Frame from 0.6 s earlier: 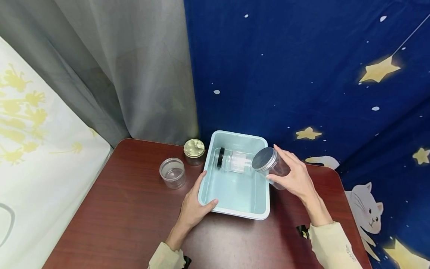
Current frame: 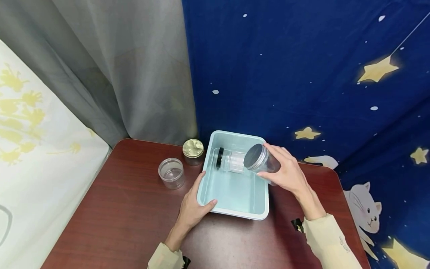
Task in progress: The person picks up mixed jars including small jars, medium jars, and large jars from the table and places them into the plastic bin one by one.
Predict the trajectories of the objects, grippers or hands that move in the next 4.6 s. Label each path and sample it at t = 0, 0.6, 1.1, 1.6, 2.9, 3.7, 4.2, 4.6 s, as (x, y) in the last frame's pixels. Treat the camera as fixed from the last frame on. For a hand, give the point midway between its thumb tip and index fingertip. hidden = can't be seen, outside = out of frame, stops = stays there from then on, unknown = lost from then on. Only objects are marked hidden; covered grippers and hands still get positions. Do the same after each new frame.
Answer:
clear jar with silver lid: (263, 163) (255, 161) (248, 162) (244, 164) (238, 174) (235, 181) stops
right hand: (257, 160) (249, 160) (241, 162) (237, 166) (225, 172) (221, 179) (221, 183) (220, 183)

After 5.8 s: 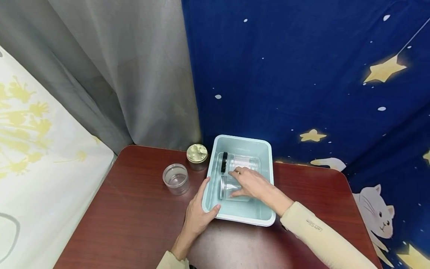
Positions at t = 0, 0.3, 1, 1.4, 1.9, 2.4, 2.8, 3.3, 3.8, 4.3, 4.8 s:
left hand: (211, 192) (211, 192) (210, 191) (205, 190) (197, 186) (190, 184) (187, 184) (180, 183) (179, 181) stops
right hand: (226, 185) (227, 184) (230, 181) (234, 178) (240, 177) (247, 176) (251, 175) (255, 174) (259, 175) (263, 176) (264, 179)

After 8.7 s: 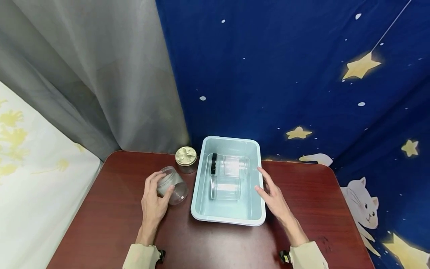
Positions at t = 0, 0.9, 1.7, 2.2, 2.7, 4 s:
wide clear jar with clear lid: (172, 186) (173, 186) (173, 187) (173, 187) (174, 185) (174, 173)
left hand: (165, 180) (167, 182) (167, 182) (165, 181) (166, 177) (168, 166)

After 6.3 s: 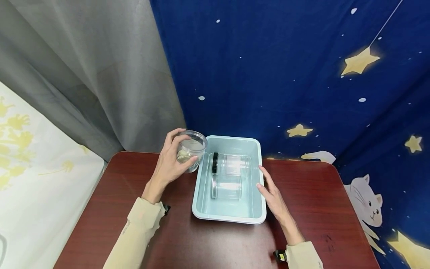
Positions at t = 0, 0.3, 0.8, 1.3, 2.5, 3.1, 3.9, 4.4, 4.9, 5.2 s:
clear jar with silver lid: (226, 187) (226, 187) (226, 187) (226, 187) (226, 187) (226, 187) (226, 187) (226, 187) (225, 193) (227, 205)
wide clear jar with clear lid: (190, 151) (197, 150) (204, 150) (215, 150) (223, 156) (223, 161) (224, 164) (226, 168) (226, 170) (228, 179)
left hand: (190, 148) (196, 146) (203, 147) (216, 146) (229, 153) (232, 160) (233, 163) (235, 166) (235, 169) (235, 171)

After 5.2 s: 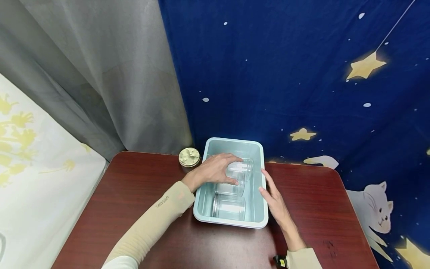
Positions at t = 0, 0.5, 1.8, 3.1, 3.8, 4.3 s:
left hand: (237, 173) (236, 171) (223, 157) (210, 152) (204, 149) (201, 150)

